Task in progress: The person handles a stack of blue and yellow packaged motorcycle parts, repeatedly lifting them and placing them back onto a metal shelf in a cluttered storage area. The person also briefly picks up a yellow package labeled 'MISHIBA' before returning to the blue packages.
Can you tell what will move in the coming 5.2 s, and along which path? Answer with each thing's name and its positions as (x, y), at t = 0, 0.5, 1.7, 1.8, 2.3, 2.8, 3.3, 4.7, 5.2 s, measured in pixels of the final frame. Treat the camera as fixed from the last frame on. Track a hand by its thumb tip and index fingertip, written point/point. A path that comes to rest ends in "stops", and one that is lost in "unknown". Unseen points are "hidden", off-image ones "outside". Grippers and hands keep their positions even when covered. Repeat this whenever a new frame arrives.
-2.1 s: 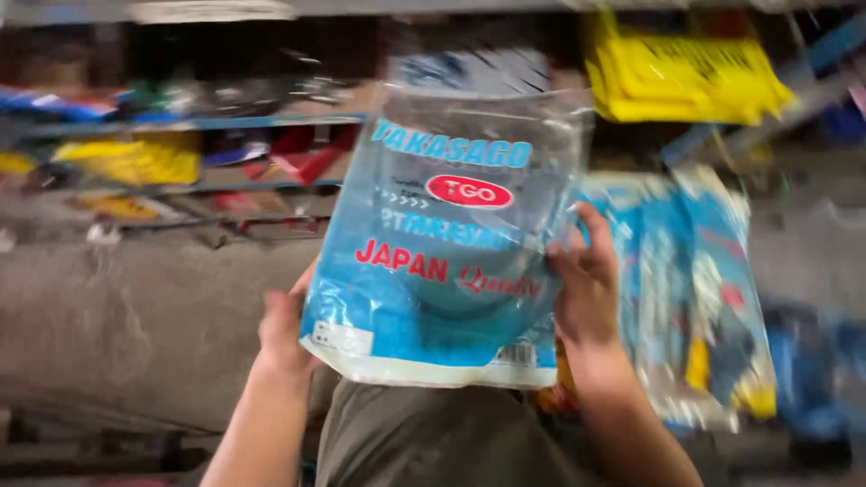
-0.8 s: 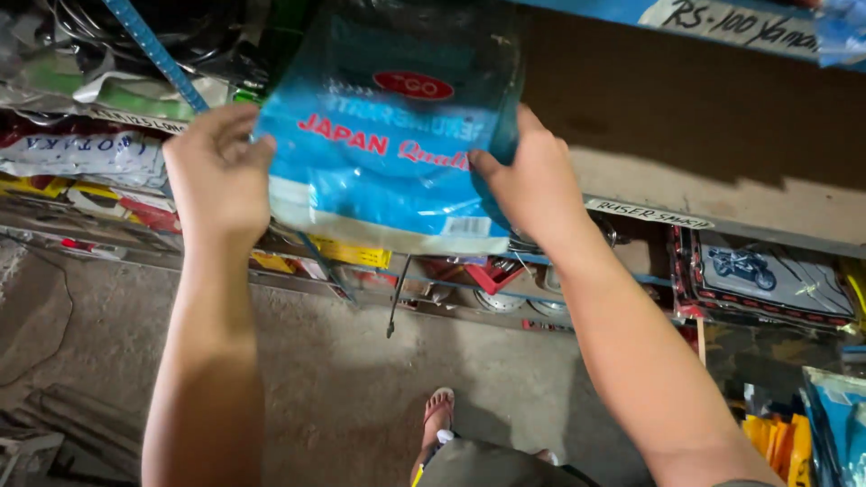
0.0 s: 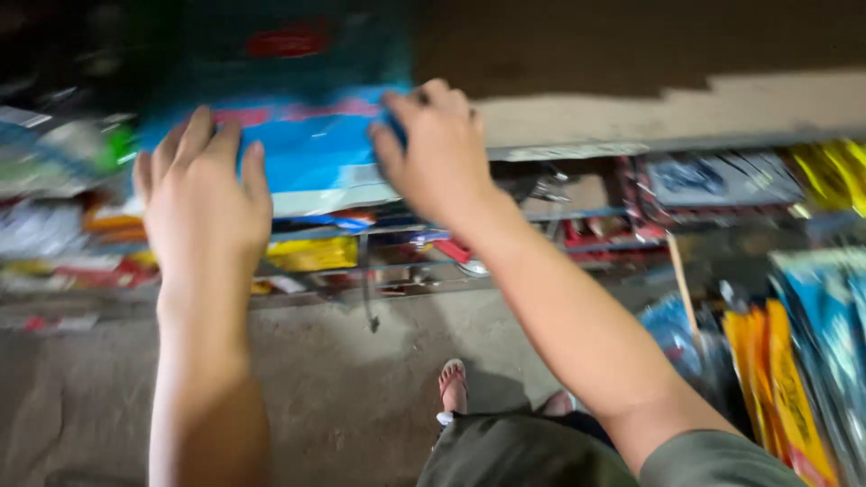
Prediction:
left hand: (259, 152)/(242, 131) (764, 333)/(791, 308) outside outside outside (837, 449)/(819, 384) outside (820, 460)/(806, 446) (828, 480)/(805, 468)
right hand: (381, 127)/(393, 103) (820, 372)/(842, 348) outside outside outside (838, 482)/outside outside outside/(857, 485) outside

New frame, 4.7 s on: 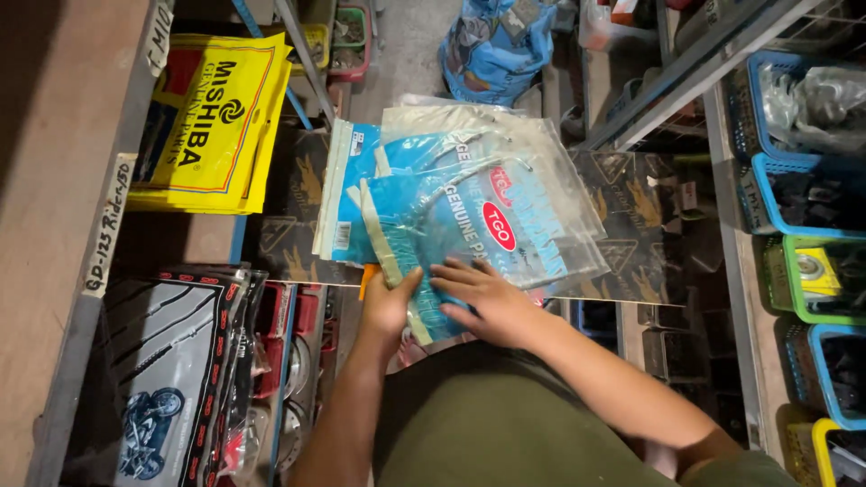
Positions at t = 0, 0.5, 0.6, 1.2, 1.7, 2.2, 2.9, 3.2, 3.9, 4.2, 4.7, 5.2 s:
blue and clear TGO Genuine Parts cable package: (476, 243) (481, 247) (482, 245) (491, 250) (480, 246) (485, 239) (502, 231) (497, 238) (484, 237) (495, 235) (504, 215) (495, 229)
left hand: (419, 275)/(412, 267) (433, 280)/(427, 281) (432, 277)/(426, 274) (435, 288)/(432, 303) (421, 280)/(415, 293) (421, 269)/(410, 274) (442, 283)/(441, 272) (441, 285)/(436, 268) (430, 285)/(426, 275) (428, 275)/(429, 272) (429, 258)/(429, 251) (426, 265)/(427, 258)
right hand: (446, 305)/(431, 279) (493, 247)/(494, 235) (455, 276)/(449, 252) (464, 222)/(459, 210) (478, 236)/(473, 224) (515, 250)/(513, 231) (487, 275)/(478, 270) (517, 240)/(512, 233) (475, 189)/(476, 177) (450, 224)/(438, 202) (474, 214)/(468, 187) (484, 251)/(474, 226)

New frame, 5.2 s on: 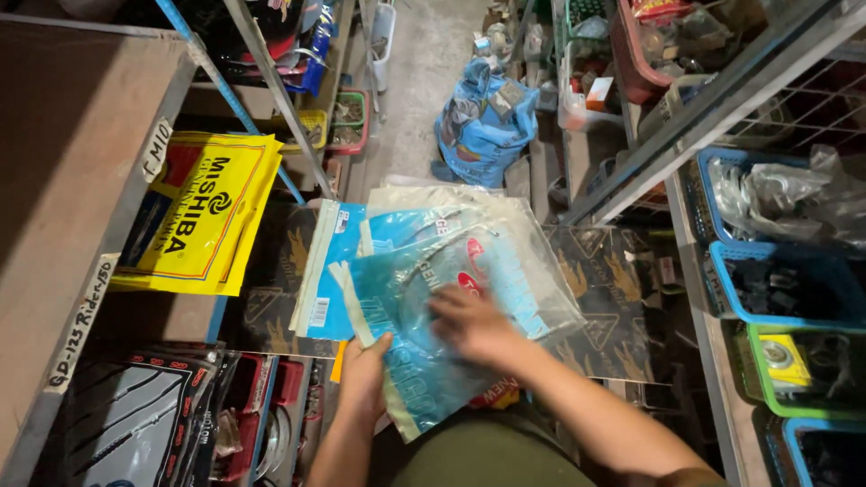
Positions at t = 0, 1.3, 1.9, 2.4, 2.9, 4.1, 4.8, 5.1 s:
blue and clear TGO Genuine Parts cable package: (453, 304) (452, 311) (439, 303) (446, 302) (427, 292) (424, 293) (429, 310) (430, 313)
left hand: (388, 340)/(390, 331) (387, 358)/(383, 355) (373, 336)/(373, 327) (382, 341)/(378, 334) (368, 338)/(363, 331) (375, 348)/(364, 339) (376, 365)/(368, 352) (379, 365)/(372, 349)
right hand: (440, 329)/(430, 305) (390, 313)/(378, 290) (380, 313)/(371, 289) (426, 273)/(424, 256) (488, 268)/(488, 266) (470, 323)/(464, 292) (457, 279)/(455, 263) (394, 327)/(382, 306)

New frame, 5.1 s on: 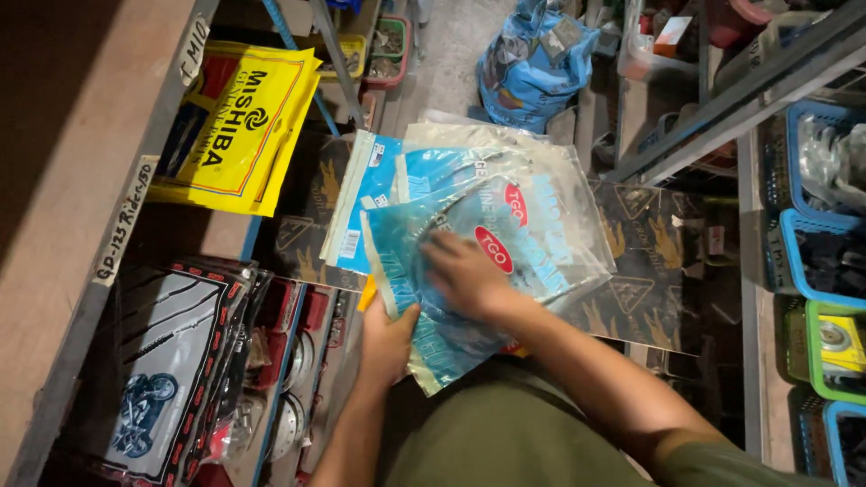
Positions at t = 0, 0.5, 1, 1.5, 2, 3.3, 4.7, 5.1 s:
blue and clear TGO Genuine Parts cable package: (474, 264) (486, 273) (486, 265) (492, 270) (487, 272) stops
left hand: (416, 307)/(410, 291) (427, 316)/(422, 306) (415, 301)/(411, 293) (427, 309)/(424, 306) (415, 306)/(411, 294) (424, 306)/(425, 301) stops
right hand: (435, 272)/(426, 250) (467, 227)/(461, 207) (462, 239)/(456, 216) (471, 241)/(464, 217) (458, 243)/(453, 222) (446, 254)/(440, 238) (491, 211)/(492, 201) (418, 281)/(407, 247)

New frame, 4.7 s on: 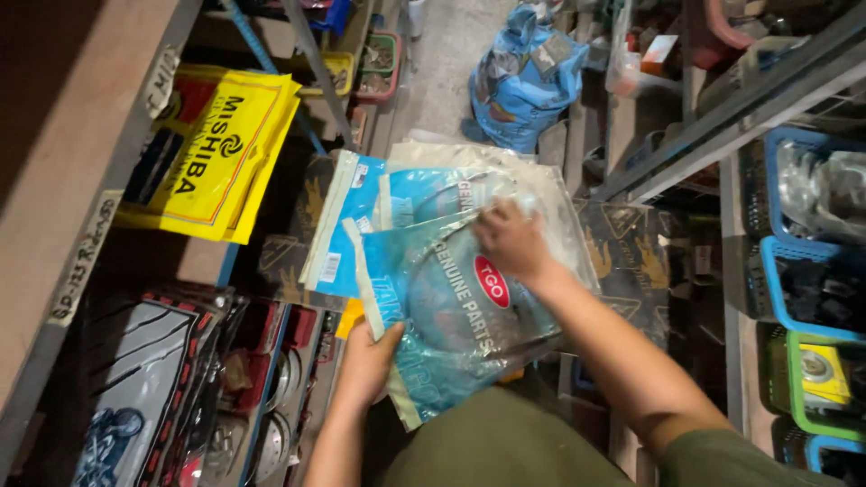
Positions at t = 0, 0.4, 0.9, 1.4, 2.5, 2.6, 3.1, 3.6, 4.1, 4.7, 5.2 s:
blue and clear TGO Genuine Parts cable package: (468, 295) (467, 295) (467, 298) (472, 287) (464, 283) (462, 280) (441, 262) (451, 257) (457, 258) (456, 262) (448, 264)
left hand: (396, 332)/(402, 329) (395, 326)/(404, 325) (401, 326)/(404, 340) (399, 317)/(398, 341) (399, 315)/(400, 307) (399, 317)/(400, 309) (383, 306)/(384, 298) (388, 302)/(384, 290) (415, 313)/(417, 282) (451, 377)/(451, 312) (442, 353)/(446, 327)
right hand: (472, 234)/(474, 224) (398, 309)/(387, 274) (425, 291)/(425, 256) (471, 264)/(476, 239) (474, 237)/(469, 212) (482, 231)/(480, 211) (452, 284)/(440, 264) (408, 343)/(396, 309) (505, 284)/(503, 267) (529, 288)/(534, 269) (465, 244)/(468, 222)

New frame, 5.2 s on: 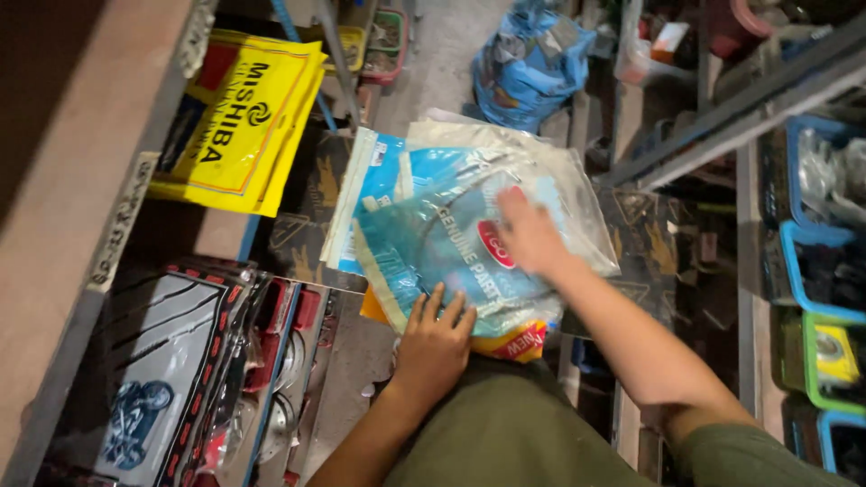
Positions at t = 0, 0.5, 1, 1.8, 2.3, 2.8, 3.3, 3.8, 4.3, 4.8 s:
left hand: (469, 333)/(473, 308) (459, 324)/(462, 309) (461, 321)/(463, 313) (465, 321)/(458, 312) (452, 321)/(459, 314) (458, 326)/(461, 313) (456, 319)/(459, 315) (450, 322)/(453, 331) (457, 317)/(458, 317) (452, 324)/(462, 308)
right hand: (489, 227)/(491, 206) (420, 252)/(409, 229) (407, 265)/(402, 246) (435, 242)/(428, 217) (412, 256)/(411, 244) (498, 191)/(503, 177) (462, 232)/(448, 210) (408, 290)/(395, 286) (480, 209)/(486, 187) (517, 247)/(515, 222)

